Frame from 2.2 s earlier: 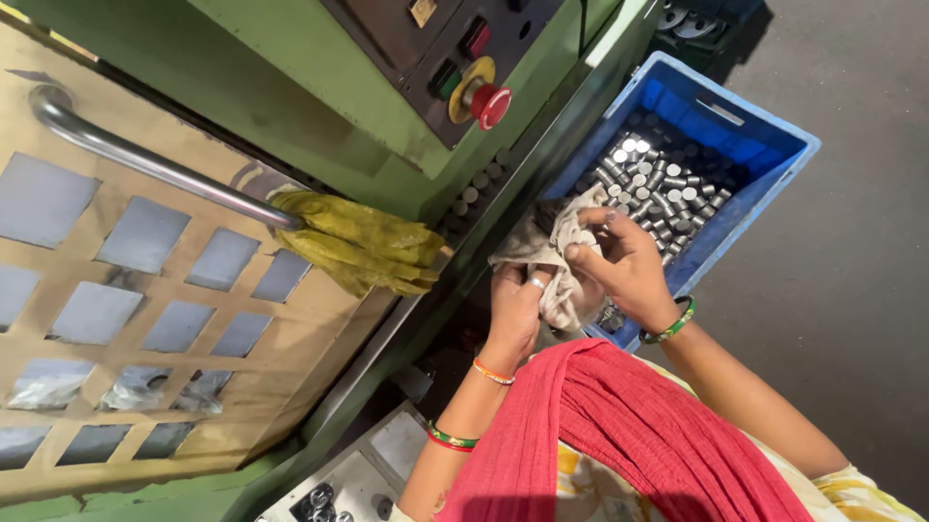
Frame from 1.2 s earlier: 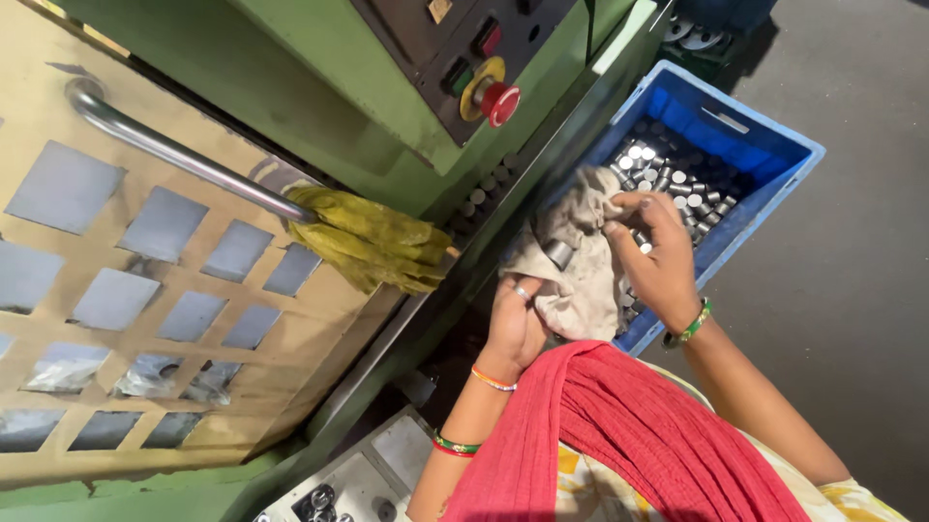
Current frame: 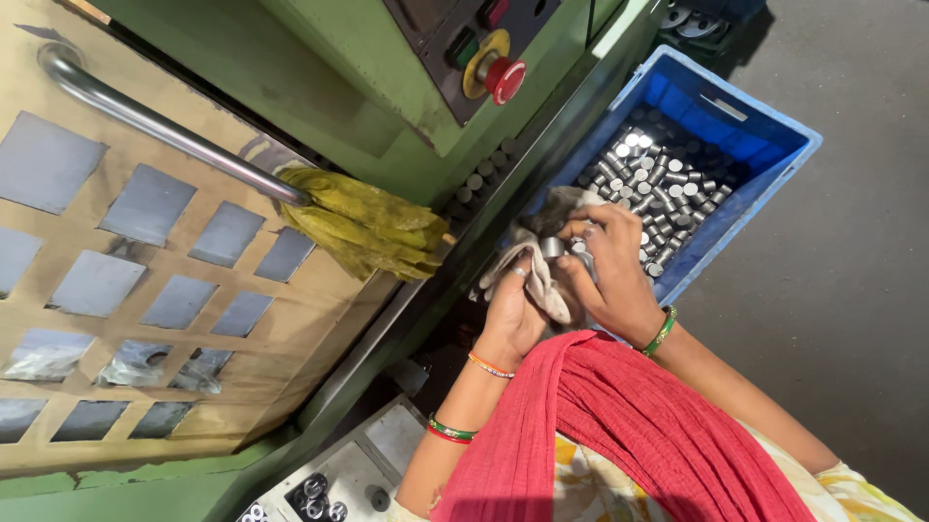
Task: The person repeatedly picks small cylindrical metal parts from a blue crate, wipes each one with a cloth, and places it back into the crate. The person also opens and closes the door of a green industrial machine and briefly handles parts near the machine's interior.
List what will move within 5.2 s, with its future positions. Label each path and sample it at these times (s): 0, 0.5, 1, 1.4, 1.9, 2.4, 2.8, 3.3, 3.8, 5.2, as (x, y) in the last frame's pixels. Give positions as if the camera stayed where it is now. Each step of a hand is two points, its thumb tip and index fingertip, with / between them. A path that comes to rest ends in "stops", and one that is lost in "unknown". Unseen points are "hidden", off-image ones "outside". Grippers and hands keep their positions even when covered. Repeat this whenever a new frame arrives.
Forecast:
stained off-white cloth: (544, 254) (562, 240) (552, 246) (543, 251) (529, 239) (494, 272) (460, 294) (464, 289) (485, 281) (536, 248)
small steel cylinder: (552, 248) (558, 251) (566, 255) (571, 258) (579, 235) (565, 238) hidden hidden hidden hidden
left hand: (526, 257)/(539, 249) (538, 254)/(547, 251) (541, 262)/(550, 254) (543, 256)/(545, 245) (548, 261)/(542, 245) (510, 271)/(501, 257) (459, 307)/(459, 289) (464, 301)/(464, 285) (475, 288)/(470, 278) (493, 267)/(504, 256)
right hand: (563, 261)/(565, 233) (573, 259)/(573, 238) (574, 268)/(574, 242) (581, 269)/(581, 243) (597, 240)/(586, 226) (578, 238)/(567, 225) (505, 154)/(510, 147) (516, 139)/(514, 131) (590, 252)/(597, 251) (663, 203)/(666, 180)

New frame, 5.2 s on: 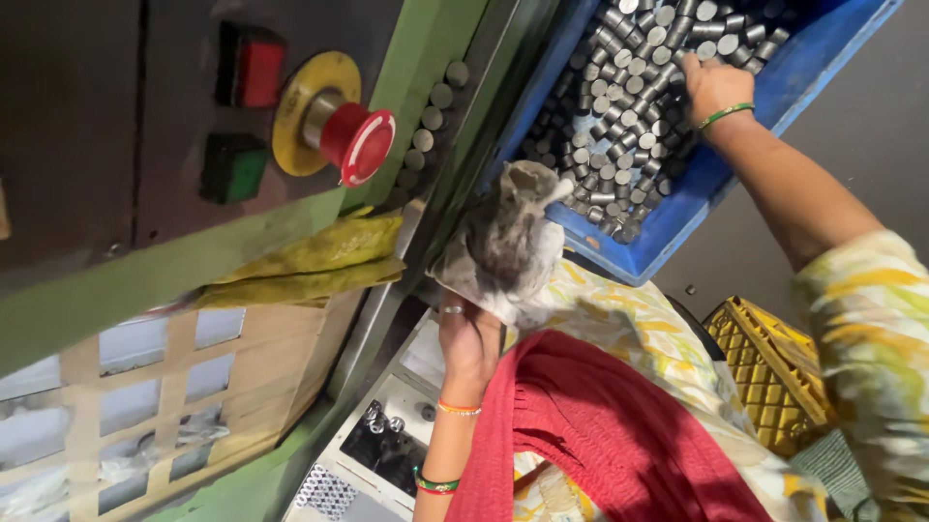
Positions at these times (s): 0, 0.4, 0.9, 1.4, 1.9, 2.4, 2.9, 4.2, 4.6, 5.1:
stained off-white cloth: (505, 246) (524, 261) (547, 289) (529, 328) (531, 329) (532, 315) (517, 336) (501, 357) (484, 362) (487, 320)
small steel cylinder: hidden (570, 256) (516, 290) hidden hidden hidden hidden (499, 343) (503, 352) (508, 365)
left hand: (455, 287)/(468, 265) (473, 284)/(496, 257) (506, 318)/(513, 308) (483, 316)/(499, 308) (493, 336)/(502, 318) (498, 338)/(503, 320) (499, 345)/(504, 329) (481, 364)/(492, 353) (474, 355)/(485, 342) (490, 351)/(492, 336)
right hand: (685, 101)/(689, 64) (579, 273)/(585, 218) (625, 274)/(629, 217) (585, 293)/(574, 280) (572, 336)/(574, 294) (530, 373)/(524, 363) (546, 355)/(540, 347) (527, 408)/(528, 384) (518, 390)/(515, 382) (522, 405)/(498, 393)

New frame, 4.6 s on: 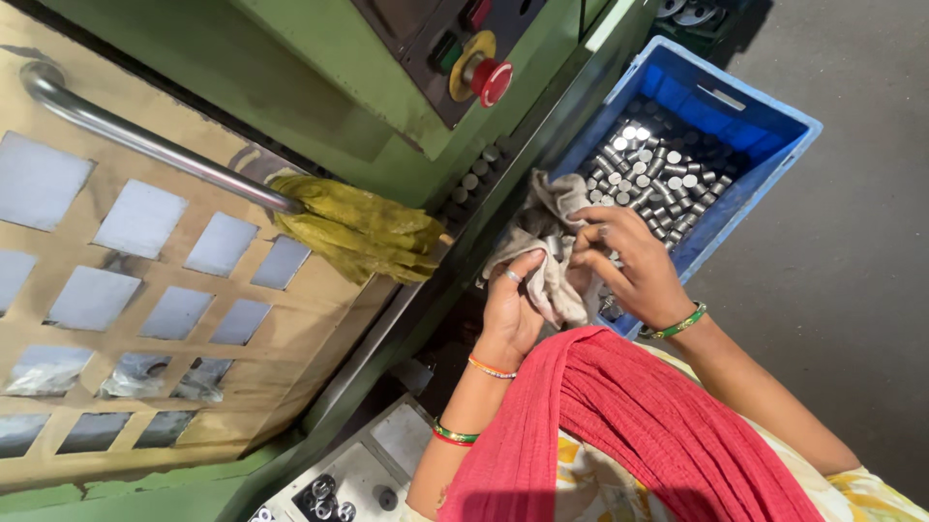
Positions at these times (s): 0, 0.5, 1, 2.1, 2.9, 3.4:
stained off-white cloth: (549, 246) (550, 227) (547, 231) (537, 233) (546, 257) (546, 245)
right hand: (576, 257)/(577, 244) (579, 267)/(571, 234) (564, 258)/(571, 229) (575, 240)/(567, 225) (583, 259)/(584, 225) (583, 251)/(582, 220)

